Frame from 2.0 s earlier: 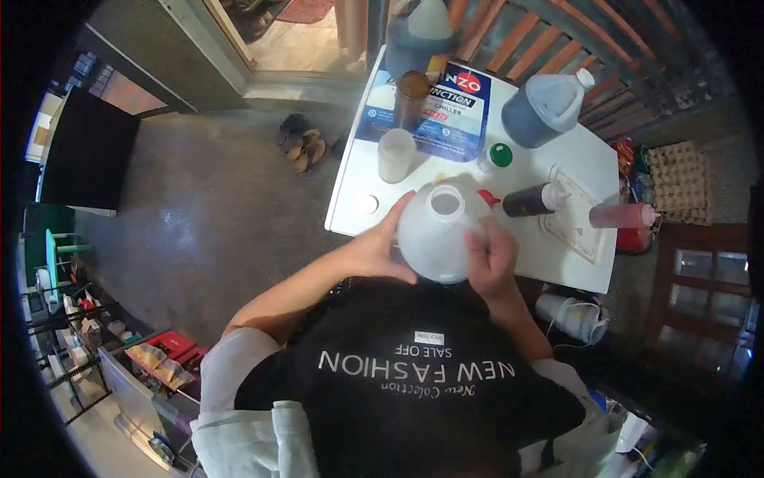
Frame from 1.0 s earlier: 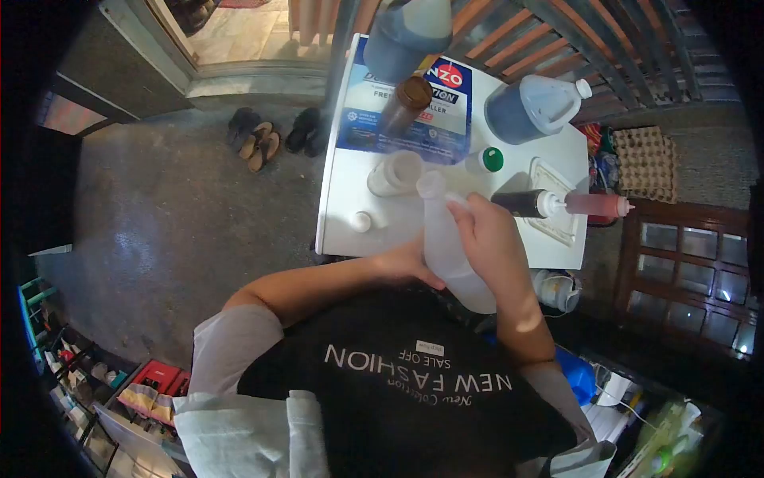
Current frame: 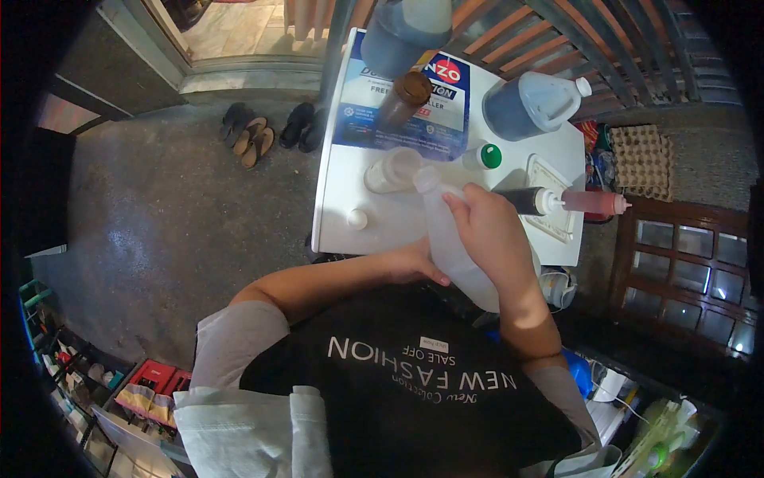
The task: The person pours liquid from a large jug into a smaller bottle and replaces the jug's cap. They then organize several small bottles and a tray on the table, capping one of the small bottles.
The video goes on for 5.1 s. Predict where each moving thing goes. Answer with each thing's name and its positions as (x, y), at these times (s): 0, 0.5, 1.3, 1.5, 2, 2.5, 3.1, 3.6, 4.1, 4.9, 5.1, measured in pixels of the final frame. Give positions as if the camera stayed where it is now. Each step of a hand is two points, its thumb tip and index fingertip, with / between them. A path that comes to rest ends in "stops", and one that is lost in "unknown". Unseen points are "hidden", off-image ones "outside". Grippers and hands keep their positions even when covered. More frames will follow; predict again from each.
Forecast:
translucent white plastic jug: (466, 245) (468, 245) (473, 244) (474, 245) (473, 247) (473, 247) (472, 246) (470, 245) (491, 257) (520, 250) (513, 252)
red nozzle cap: (482, 206) (482, 206) (482, 206) (482, 206) (482, 206) (482, 206) (482, 206) (482, 206) (482, 206) (491, 199) (511, 212)
left hand: (448, 282)/(468, 235) (448, 283)/(470, 238) (456, 283)/(478, 238) (455, 283)/(475, 240) (453, 283)/(475, 241) (453, 284)/(475, 239) (454, 283)/(476, 243) (455, 284)/(476, 237) (437, 263)/(458, 221) (487, 202)/(486, 190) (504, 219)/(513, 193)
right hand: (452, 195)/(466, 205) (451, 195)/(471, 206) (456, 193)/(473, 205) (454, 195)/(474, 207) (455, 197)/(473, 207) (455, 196)/(473, 207) (454, 197)/(473, 206) (455, 197)/(474, 208) (533, 264)/(529, 252) (555, 266)/(548, 266) (549, 267)/(542, 263)

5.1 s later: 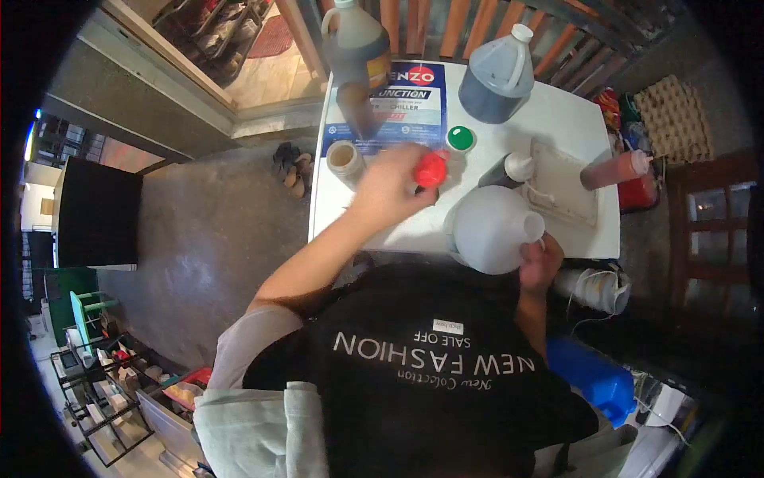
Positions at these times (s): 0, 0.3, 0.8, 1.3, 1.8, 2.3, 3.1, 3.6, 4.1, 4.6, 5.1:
translucent white plastic jug: (492, 229) (454, 226) (406, 219) stops
clear squeeze bottle: (347, 165) (347, 165) (347, 165) (349, 167) (355, 170) (350, 169) (349, 170) (348, 171) (344, 170) (384, 113) (500, 93)
red nozzle cap: (430, 170) (319, 144) (331, 155) (323, 151) (320, 163) (321, 155) (315, 160) (320, 159) (328, 156) (375, 70) (521, 48)
left hand: (428, 180)/(426, 151) (332, 155)/(321, 124) (350, 171)/(339, 136) (364, 176)/(345, 141) (366, 179)/(353, 145) (363, 176)/(345, 141) (365, 177)/(345, 141) (365, 176)/(346, 142) (364, 176)/(345, 144) (394, 121)/(399, 82) (529, 106)/(512, 54)
right hand: (531, 239)/(524, 237) (483, 234)/(483, 238) (419, 216)/(429, 218) (346, 158)/(329, 133) (328, 154)/(346, 136) (354, 159)/(342, 143) (333, 166)/(332, 151) (341, 173)/(332, 152) (341, 168)/(337, 139) (369, 93)/(381, 53) (584, 135)/(610, 109)

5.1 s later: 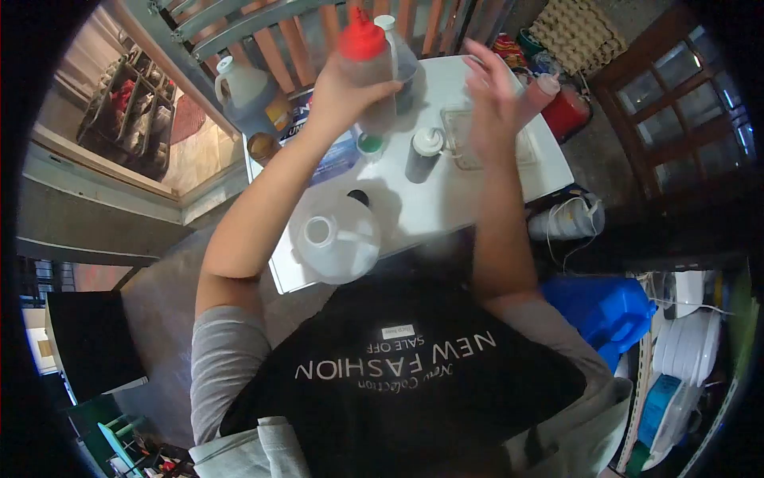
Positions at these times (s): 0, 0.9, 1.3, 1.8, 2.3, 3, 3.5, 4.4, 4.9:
clear squeeze bottle: (371, 86) (467, 99) (472, 111) stops
red nozzle cap: (362, 39) (478, 72) (482, 90) stops
dark squeeze bottle with white nozzle: (424, 154) (509, 106) (506, 107) (507, 105) (505, 103) (505, 107) (501, 111) (484, 131) (482, 134)
left hand: (397, 84)/(366, 48) (486, 96)/(472, 74) (491, 109)/(477, 87) (488, 114)/(476, 89) (490, 117)/(476, 93) (457, 109)/(449, 88) (272, 183)/(276, 169) (266, 218)/(269, 213) (264, 226)/(267, 221)
right hand: (454, 83)/(469, 48) (500, 107)/(515, 90) (501, 103)/(520, 92) (527, 85)/(529, 75) (520, 73)/(520, 71) (522, 128)/(553, 124) (503, 121)/(519, 109) (473, 138)/(498, 120) (517, 107)/(538, 94)

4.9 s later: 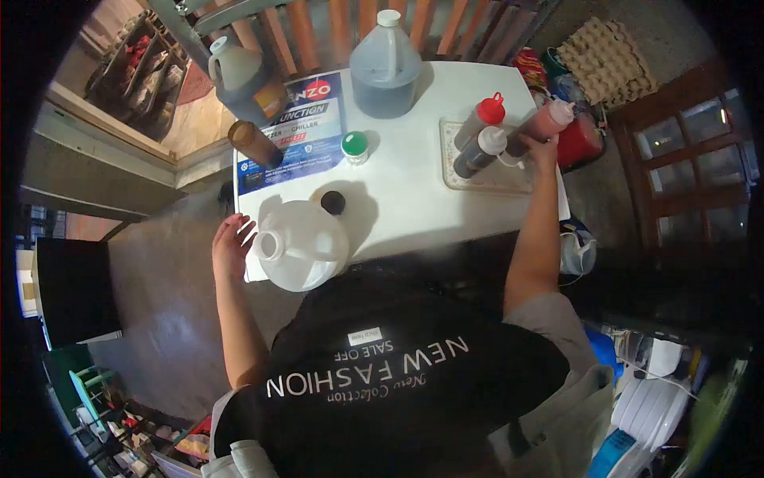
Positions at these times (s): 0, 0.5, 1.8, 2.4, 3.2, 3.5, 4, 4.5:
clear squeeze bottle: (473, 129) (473, 129) (473, 129) (473, 120) (525, 168) (507, 163) stops
red nozzle cap: (491, 110) (491, 110) (491, 110) (485, 94) (550, 147) (529, 141) stops
red sauce squeeze bottle: (541, 127) (526, 116) stops
left hand: (235, 217)/(239, 213) (235, 228)/(239, 221) (238, 222)/(243, 221) (242, 227)/(246, 223) (241, 225)/(245, 222) (244, 227)/(248, 224) (245, 230)/(250, 229) (238, 237)/(243, 235)
right hand: (523, 130)/(550, 120) (501, 128)/(526, 117) (467, 124)/(476, 108) (484, 107)/(485, 87) (545, 155)/(548, 140) (522, 154)/(529, 133) (468, 177)/(494, 172) (469, 171)/(489, 170)

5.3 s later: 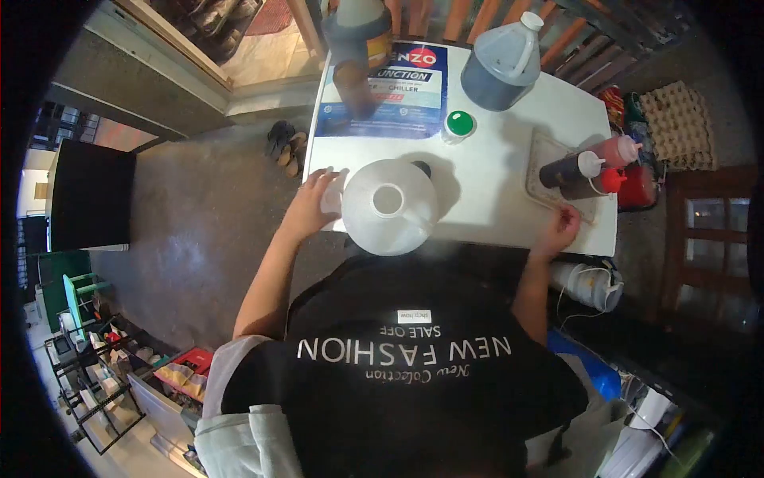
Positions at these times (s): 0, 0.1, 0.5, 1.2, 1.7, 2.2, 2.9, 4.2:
translucent white plastic jug: (389, 207) (389, 207) (390, 208) (387, 230) (394, 226) (395, 228) (397, 227) (426, 57)
white jug cap: hidden hidden (334, 189) (378, 200) (380, 202) (379, 209) (377, 213) outside
left hand: (337, 208)/(336, 172) (339, 212)/(343, 169) (337, 195)/(340, 177) (392, 220)/(398, 169) (396, 224)/(398, 168) (399, 222)/(398, 174) (400, 219)/(396, 170) (256, 184)/(256, 176)
right hand: (551, 203)/(565, 202) (496, 209)/(504, 198) (404, 224)/(410, 207) (390, 210)/(407, 175) (398, 222)/(386, 180) (409, 205)/(425, 181) (398, 221)/(377, 201) (430, 7)/(444, 17)

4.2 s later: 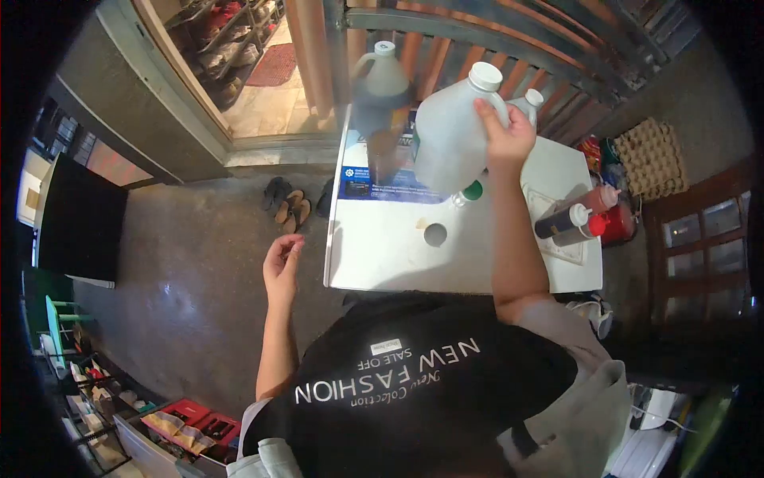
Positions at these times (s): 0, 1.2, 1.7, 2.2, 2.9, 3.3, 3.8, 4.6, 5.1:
translucent white plastic jug: (457, 135) (439, 116) stops
white jug cap: (485, 76) (456, 71) stops
plastic jug partly filled with dark liquid: (522, 115) (519, 143) (499, 242) (420, 272) (416, 292) (412, 294) (413, 303) (416, 286) (416, 271)
white jug cap: (534, 97) (549, 108) (546, 212) (446, 262) hidden hidden hidden (433, 294) (381, 210)
brown-stained squeeze bottle: (383, 157) (383, 157) (380, 153) (366, 217) stops
left hand: (299, 242)/(299, 234) (369, 262)/(364, 246) (398, 165)/(365, 127) (377, 233)/(363, 191) (434, 287)/(454, 272) (450, 293)/(452, 278) (455, 278)/(450, 259) (430, 296)/(451, 285) (398, 216)/(391, 210)
right hand: (477, 99)/(483, 106) (545, 122)/(538, 126) (545, 234)/(542, 231) (451, 276)/(450, 275) (448, 280)/(451, 258) (448, 279)/(447, 259) (445, 283)/(442, 266) (448, 277)/(447, 261) (453, 282)/(448, 273)

